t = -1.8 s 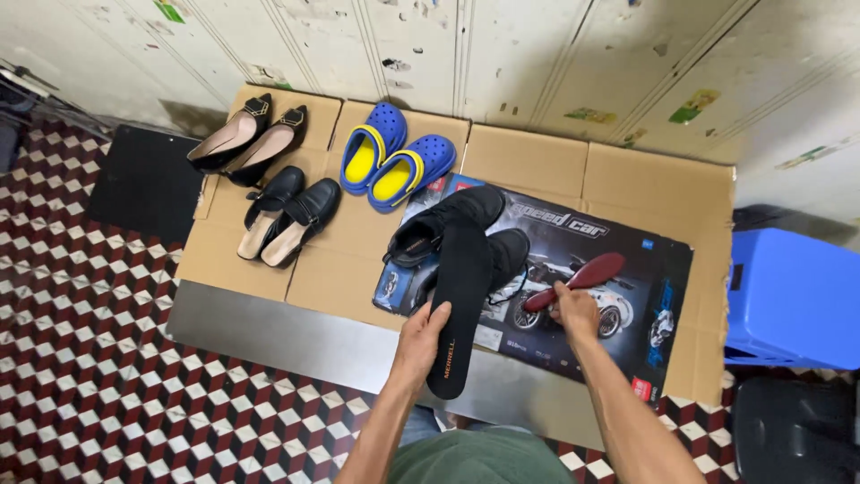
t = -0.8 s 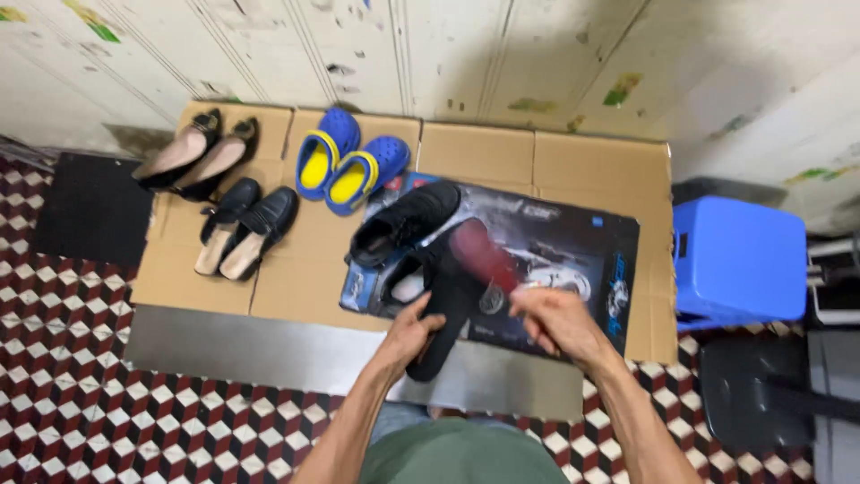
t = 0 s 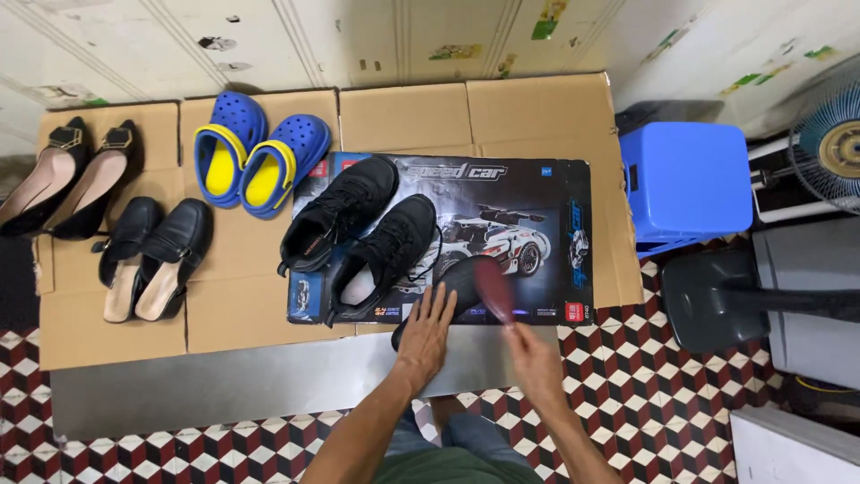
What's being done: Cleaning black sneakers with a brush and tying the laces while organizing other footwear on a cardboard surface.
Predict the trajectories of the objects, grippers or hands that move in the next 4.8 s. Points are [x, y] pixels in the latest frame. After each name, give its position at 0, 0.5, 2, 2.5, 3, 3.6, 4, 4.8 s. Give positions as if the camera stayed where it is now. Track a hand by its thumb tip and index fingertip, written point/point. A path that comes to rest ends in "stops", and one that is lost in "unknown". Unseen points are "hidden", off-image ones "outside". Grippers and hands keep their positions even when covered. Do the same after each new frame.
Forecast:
black insole: [450, 292] [457, 294] [348, 274] [347, 308] [411, 336] [368, 378] [367, 358] [369, 340]
dark red shoe brush: [497, 298] [535, 276] [426, 229] [466, 225] [459, 237] stops
left hand: [437, 334]/[451, 291] [433, 320]/[449, 284] [312, 298]/[318, 294] [319, 323]/[332, 319] [295, 295]/[291, 286] [344, 312]/[340, 313] [373, 295]/[375, 278] [383, 288]/[382, 283]
right hand: [508, 331]/[508, 327] [537, 301]/[543, 302] [436, 263]/[440, 258] [466, 267]/[476, 239] [412, 344]/[421, 336] [376, 389]/[371, 398] [371, 369]/[368, 376] [367, 335]/[398, 329]

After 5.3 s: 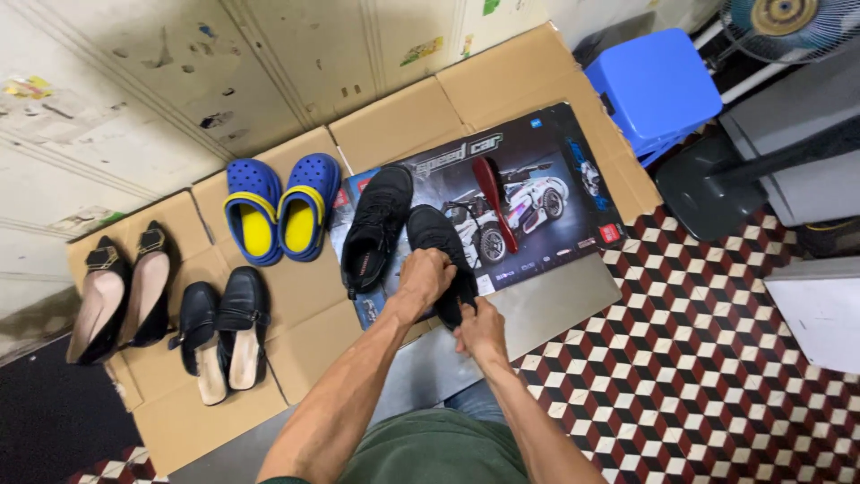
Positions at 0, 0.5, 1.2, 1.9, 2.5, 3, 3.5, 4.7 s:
black insole: [456, 302] [455, 297] [469, 316] [471, 297] hidden hidden hidden hidden
black lace-up sneaker: [437, 249] [444, 247] [441, 254] [449, 266] [450, 267] [445, 263] [441, 265] [449, 278]
left hand: [453, 268]/[448, 266] [453, 266]/[449, 263] [447, 266]/[442, 265] [458, 275]/[452, 273] [483, 340]/[483, 304] [475, 330]/[467, 317] [458, 334]/[446, 327] [444, 311]/[447, 318]
right hand: [465, 304]/[462, 311] [466, 297]/[462, 297] [485, 344]/[484, 321] [486, 308]/[489, 309] [492, 310]/[493, 306] [483, 320]/[482, 311] [470, 308]/[483, 304] [480, 321]/[477, 325]

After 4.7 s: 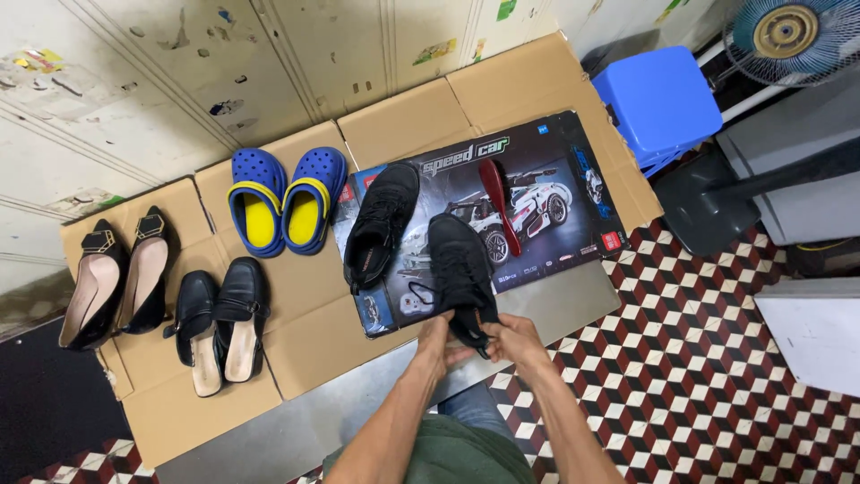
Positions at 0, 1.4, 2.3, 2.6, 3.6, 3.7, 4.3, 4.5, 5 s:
black lace-up sneaker: [461, 276] [445, 262] [437, 253] [432, 254] [433, 250] [435, 256] [437, 267] [437, 275] [446, 265]
left hand: [450, 310]/[452, 317] [409, 290]/[442, 297] [398, 287]/[427, 297] [389, 292]/[424, 302] [401, 306]/[409, 313] [408, 314]/[414, 325] [416, 267]/[413, 273] [411, 284]/[420, 295] [438, 252]/[439, 248]
right hand: [486, 321]/[483, 325] [455, 290]/[456, 295] [427, 297]/[420, 292] [420, 302]/[413, 297] [416, 338]/[411, 311] [424, 335]/[418, 313] [457, 270]/[461, 275] [471, 264]/[469, 264] [454, 241]/[449, 242]

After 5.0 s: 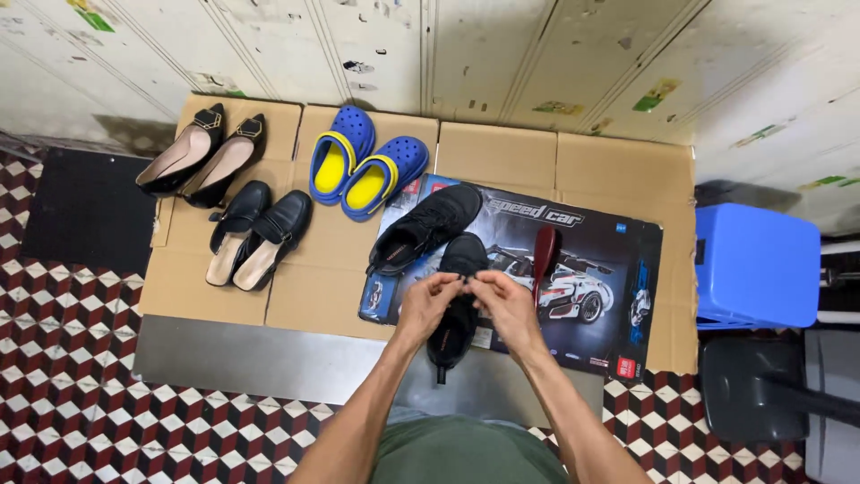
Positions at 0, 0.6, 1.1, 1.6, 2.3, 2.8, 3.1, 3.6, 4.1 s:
left hand: [457, 283]/[461, 280] [468, 285]/[466, 282] [468, 292]/[467, 281] [457, 282]/[483, 301] [466, 311]/[463, 319] [447, 304]/[441, 303] [458, 304]/[454, 298] [461, 303]/[461, 291] [458, 306]/[455, 298]
right hand: [476, 283]/[472, 280] [482, 274]/[478, 283] [464, 268]/[458, 273] [480, 268]/[473, 263] [506, 317]/[501, 310] [494, 318]/[493, 313] [480, 279]/[480, 275] [461, 283]/[466, 266] [472, 287]/[469, 265]

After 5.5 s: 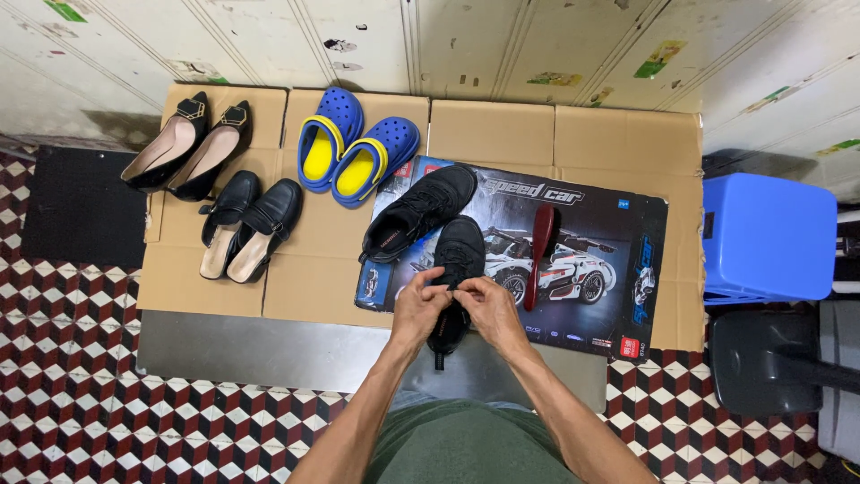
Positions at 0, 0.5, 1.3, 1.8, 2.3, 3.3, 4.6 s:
black lace-up sneaker: [456, 278] [454, 281] [455, 281] [452, 280] [453, 278] [451, 278] [474, 265]
left hand: [448, 296]/[442, 272] [448, 288]/[451, 274] [463, 290]/[456, 281] [452, 294]/[450, 292] [470, 284]/[464, 277] [431, 311]/[426, 264] [462, 288]/[467, 292]
right hand: [458, 292]/[459, 290] [467, 287]/[464, 288] [481, 276]/[478, 275] [479, 274]/[482, 277] [480, 276]/[478, 277] [464, 319]/[489, 275] [477, 322]/[492, 292]

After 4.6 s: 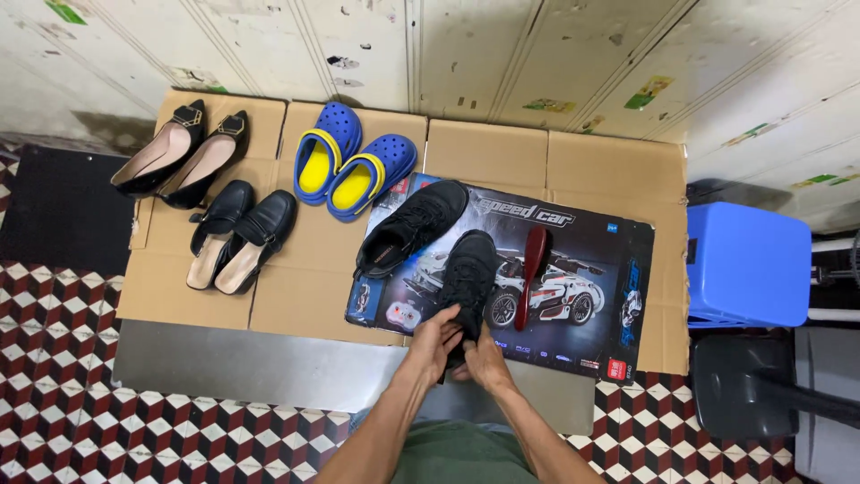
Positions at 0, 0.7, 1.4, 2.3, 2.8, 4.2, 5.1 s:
dark red shoe brush: [532, 270] [537, 250] [566, 327] [485, 321] [485, 265] [380, 267] [175, 317]
black lace-up sneaker: [466, 286] [494, 222] [549, 241] [547, 256] stops
black lace-up sneaker: [413, 229] [413, 229] [413, 229] [420, 272] [421, 279] [364, 259] [387, 237]
left hand: [454, 308]/[459, 312] [500, 247]/[485, 251] [540, 265]/[532, 259] [408, 261]/[411, 269] [390, 269]/[416, 274] [357, 289]/[367, 280] [348, 282]/[358, 271]
right hand: [468, 343]/[483, 313] [519, 289]/[538, 282] [539, 359]/[540, 357] [483, 369]/[469, 368] [480, 296]/[486, 275] [392, 318]/[397, 283] [264, 363]/[229, 323]

